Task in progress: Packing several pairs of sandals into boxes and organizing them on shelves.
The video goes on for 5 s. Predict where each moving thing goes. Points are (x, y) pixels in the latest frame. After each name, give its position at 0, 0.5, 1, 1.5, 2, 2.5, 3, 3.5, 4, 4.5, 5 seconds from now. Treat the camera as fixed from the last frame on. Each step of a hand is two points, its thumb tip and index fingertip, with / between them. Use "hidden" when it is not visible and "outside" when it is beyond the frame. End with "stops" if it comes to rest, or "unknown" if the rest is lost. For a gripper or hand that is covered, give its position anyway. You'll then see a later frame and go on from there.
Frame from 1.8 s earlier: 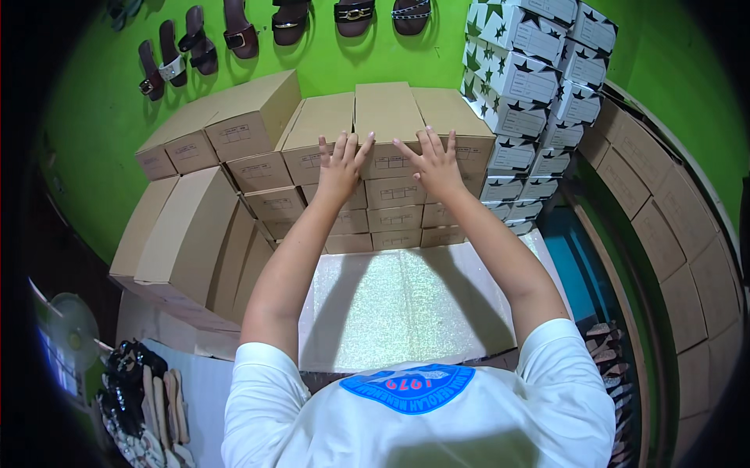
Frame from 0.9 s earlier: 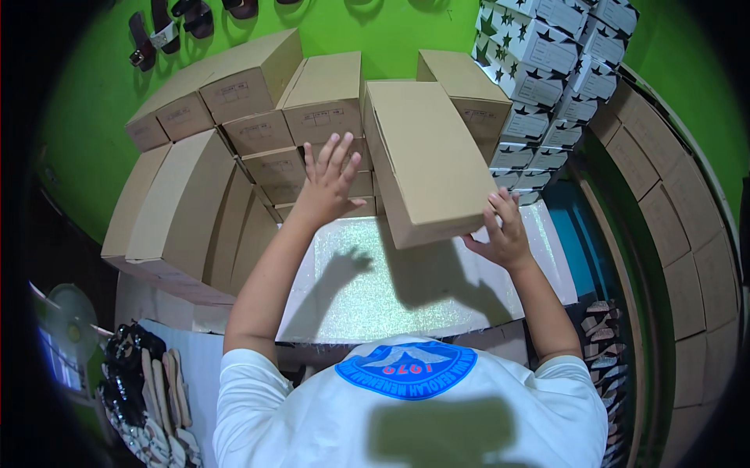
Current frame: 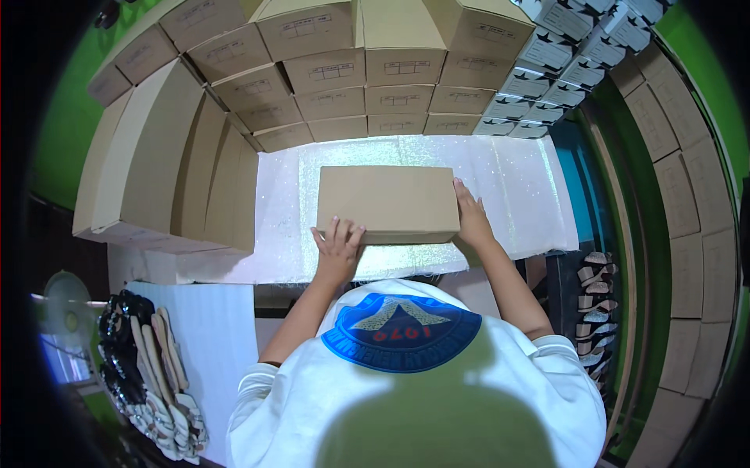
left hand: (362, 250)/(361, 225) (339, 239)/(314, 221) (342, 178)/(311, 150) (335, 201)/(325, 168) (310, 196)/(301, 188) (319, 211)/(305, 191) (321, 213)/(301, 191) (332, 258)/(330, 251) (337, 259)/(341, 244) (342, 254)/(337, 250) (348, 253)/(336, 251)
right hand: (454, 214)/(458, 179) (457, 217)/(455, 204) (445, 169)/(449, 153) (436, 193)/(434, 169) (445, 195)/(446, 180) (443, 199)/(446, 181) (443, 199)/(447, 180) (441, 246)/(439, 244) (431, 250)/(432, 244) (425, 249)/(433, 247) (419, 249)/(429, 243)

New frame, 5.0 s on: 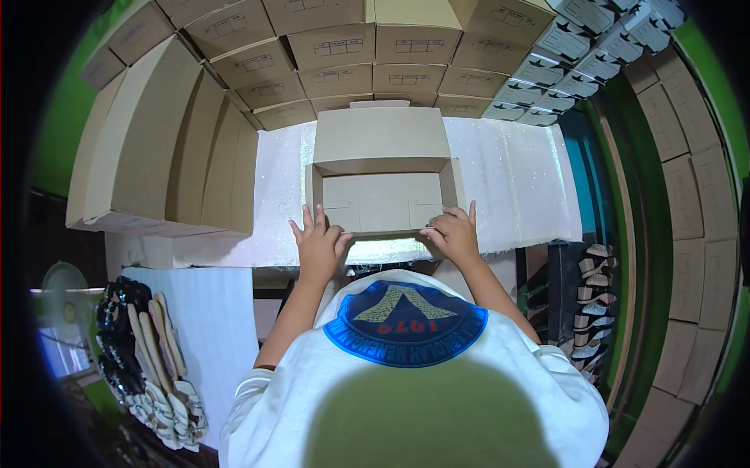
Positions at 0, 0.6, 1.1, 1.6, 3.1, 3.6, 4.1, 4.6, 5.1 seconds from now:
left hand: (350, 237)/(337, 234) (351, 240)/(343, 229) (346, 291)/(333, 264) (366, 369)/(356, 347) (339, 467)/(336, 457) (275, 464)/(270, 455) (187, 439)/(165, 428) (182, 429)/(148, 419) (190, 431)/(154, 423)
right hand: (423, 233)/(433, 228) (424, 234)/(434, 225) (422, 279)/(424, 254) (442, 363)/(446, 344) outside/(366, 461) (298, 464)/(295, 455) (205, 439)/(200, 430) (170, 399)/(151, 381) (174, 411)/(157, 395)

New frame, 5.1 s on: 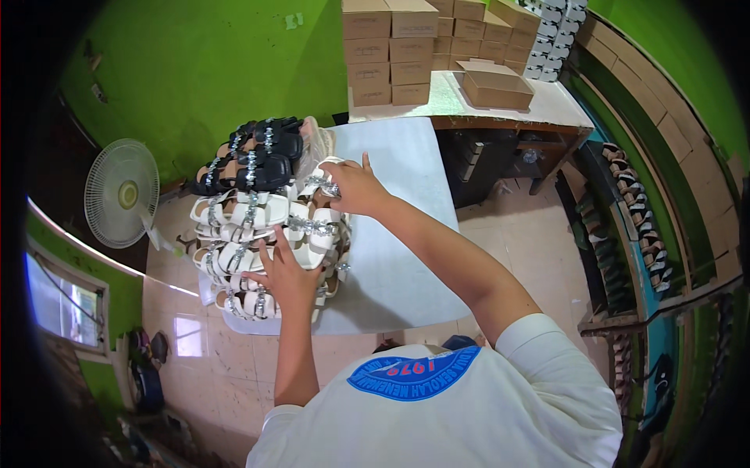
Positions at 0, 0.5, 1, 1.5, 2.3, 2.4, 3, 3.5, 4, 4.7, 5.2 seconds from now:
pair of white jeweled sandals: (314, 214) (429, 212) (536, 205) (550, 166) (517, 107) (513, 102) (502, 81) (494, 88) (495, 96) stops
left hand: (324, 265)/(275, 226) (442, 255)/(384, 216) (531, 244)/(506, 199) (542, 200)/(525, 159) (512, 136)/(502, 104) (508, 130)/(499, 99) (498, 99)/(488, 72) (486, 95)/(474, 74) (478, 100)/(478, 81) (486, 99)/(473, 89) (483, 104)/(464, 86)
right hand: (332, 204)/(325, 170) (444, 192)/(444, 159) (549, 200)/(555, 178) (561, 166)/(566, 150) (537, 108)/(532, 99) (532, 103)/(526, 94) (516, 81)/(511, 75) (506, 88)/(503, 82) (505, 99)/(504, 94) (515, 104)/(511, 97) (519, 106)/(517, 92)

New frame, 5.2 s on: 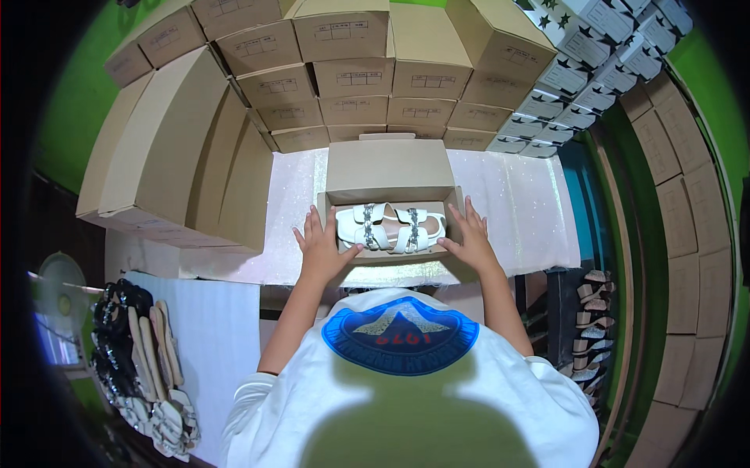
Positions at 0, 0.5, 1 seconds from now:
left hand: (360, 249)/(331, 207) (360, 245)/(349, 215) (358, 247)/(347, 225)
right hand: (439, 244)/(452, 205) (434, 238)/(439, 214) (432, 242)/(435, 222)

